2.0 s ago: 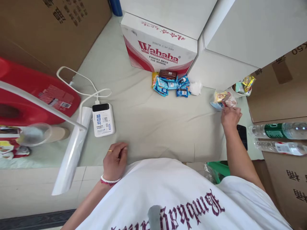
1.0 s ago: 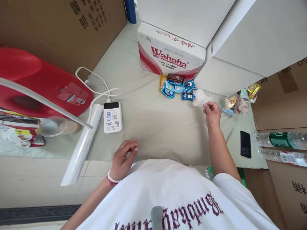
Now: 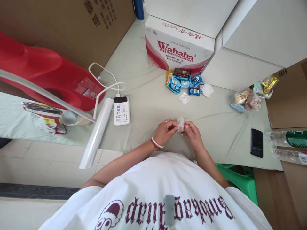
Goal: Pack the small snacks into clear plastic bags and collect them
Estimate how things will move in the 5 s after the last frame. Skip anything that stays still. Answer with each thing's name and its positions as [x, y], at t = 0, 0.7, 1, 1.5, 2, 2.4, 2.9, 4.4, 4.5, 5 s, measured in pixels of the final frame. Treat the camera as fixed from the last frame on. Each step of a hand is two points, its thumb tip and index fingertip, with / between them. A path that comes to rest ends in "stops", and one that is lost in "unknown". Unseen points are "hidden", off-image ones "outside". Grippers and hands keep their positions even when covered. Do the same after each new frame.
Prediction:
clear plastic bag: [181, 125] [179, 131] [175, 123] [181, 121] [174, 122] [175, 121] [174, 124] [178, 122] [179, 122] [181, 116]
left hand: [180, 127]/[178, 128] [174, 127]/[173, 128] [162, 119]/[161, 120] [160, 117]/[159, 119] [156, 113]/[153, 116] [157, 114]/[153, 117] [163, 122]/[163, 113] [167, 119]/[174, 118] [170, 118]/[173, 115] [170, 115]/[169, 114]
right hand: [183, 126]/[180, 126] [190, 124]/[187, 126] [187, 126]/[188, 126] [209, 122]/[207, 118] [179, 135]/[172, 134] [189, 127]/[186, 125] [180, 123]/[174, 123] [193, 116]/[193, 115] [192, 115]/[191, 116] [194, 119]/[194, 119]

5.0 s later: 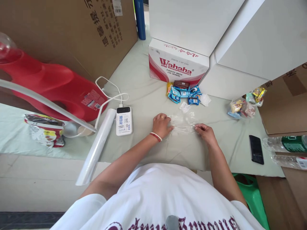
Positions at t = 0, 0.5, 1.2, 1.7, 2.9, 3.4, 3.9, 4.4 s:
clear plastic bag: [182, 125] [180, 130] [181, 127] [179, 135] [179, 135] [181, 142] [182, 139] [176, 138]
light blue snack packets: [174, 95] [174, 95] [174, 95] [174, 95] [205, 126] [184, 133] [170, 132] [173, 132]
left hand: [172, 124]/[170, 123] [163, 121]/[162, 120] [168, 142]/[169, 124] [162, 151]/[162, 126] [163, 148]/[163, 125] stops
right hand: [195, 127]/[195, 127] [199, 129]/[199, 129] [198, 128]/[202, 123] [202, 126]/[201, 125] [208, 128]/[207, 123] [187, 133]/[183, 130] [171, 138]/[168, 126] [178, 142]/[175, 137]

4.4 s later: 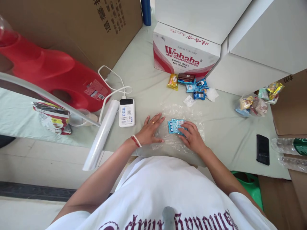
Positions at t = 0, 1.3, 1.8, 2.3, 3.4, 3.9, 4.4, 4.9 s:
clear plastic bag: [178, 133] [177, 119] [177, 124] [183, 126] [180, 124] [189, 124] [265, 110] [250, 99]
light blue snack packets: [176, 127] [179, 127] [174, 126] [178, 126] [178, 124] [187, 125] [264, 111] [249, 100]
left hand: [164, 140]/[166, 119] [163, 118]/[158, 111] [162, 117]/[160, 113] [158, 117]/[160, 117] [178, 128]/[174, 118] [186, 140]/[190, 128] [147, 143]/[150, 137] [142, 146]/[146, 141]
right hand: [180, 137]/[177, 131] [178, 109]/[178, 105] [177, 126]/[175, 126] [175, 138]/[169, 132] [186, 129]/[182, 128] [189, 130]/[186, 125] [267, 114]/[279, 110] [253, 98]/[251, 97]

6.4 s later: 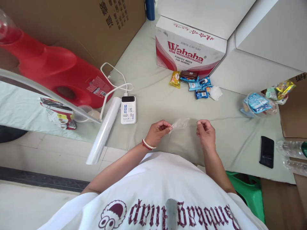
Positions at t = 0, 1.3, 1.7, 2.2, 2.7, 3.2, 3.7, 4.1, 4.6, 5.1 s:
clear plastic bag: [180, 125] [183, 128] [174, 121] [177, 126] [178, 127] [172, 124] [181, 125] [182, 127] [182, 119] [180, 116]
left hand: [174, 127]/[171, 129] [163, 113]/[160, 113] [182, 128]/[177, 133] [181, 133]/[177, 135] [168, 127]/[166, 129] [160, 118]/[164, 117] [172, 115]/[173, 118] [179, 117]/[179, 119] [165, 107]/[161, 111] [174, 112]/[169, 112]
right hand: [195, 122]/[195, 124] [207, 141]/[208, 142] [189, 150]/[190, 152] [182, 132]/[182, 134] [188, 126]/[187, 127] [179, 121]/[178, 123] [184, 123]/[184, 125] [183, 123]/[183, 125] [198, 123]/[199, 126] [197, 122]/[197, 125]

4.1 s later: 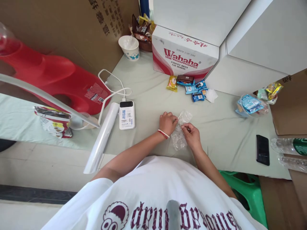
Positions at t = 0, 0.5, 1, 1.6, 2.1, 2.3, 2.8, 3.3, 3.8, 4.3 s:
clear plastic bag: [181, 130] [181, 121] [178, 119] [181, 124] [183, 123] [176, 119] [177, 120] [175, 122] [178, 125] [176, 131]
dark blue snack packets: [199, 96] [199, 96] [199, 96] [199, 96] [199, 96] [199, 96] [199, 96] [201, 89] [217, 84] [197, 118]
left hand: [178, 120]/[178, 122] [164, 111]/[160, 115] [173, 115]/[167, 116] [160, 134]/[151, 135] [177, 118]/[180, 116] [174, 118]/[175, 109] [160, 128]/[161, 121] [162, 131]/[163, 121] [166, 136]/[166, 124] [162, 137]/[160, 124]
right hand: [181, 126]/[181, 127] [197, 125]/[197, 127] [195, 124]/[196, 127] [198, 112]/[198, 114] [195, 105]/[193, 100] [180, 125]/[177, 117] [200, 98]/[195, 89] [202, 87]/[199, 82] [209, 92]/[212, 85] [197, 124]/[197, 114]

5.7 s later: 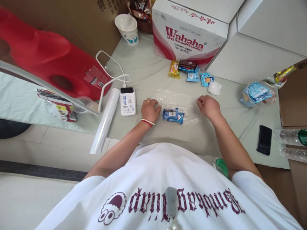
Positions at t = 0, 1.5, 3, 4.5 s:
clear plastic bag: [176, 109] [179, 117] hidden [263, 94]
dark blue snack packets: [173, 116] [177, 115] hidden [263, 94]
left hand: [159, 106]/[158, 104] [172, 115]/[173, 113] [155, 131]/[154, 126] [152, 131]/[153, 126]
right hand: [197, 102]/[196, 102] [192, 118]/[193, 114] unknown

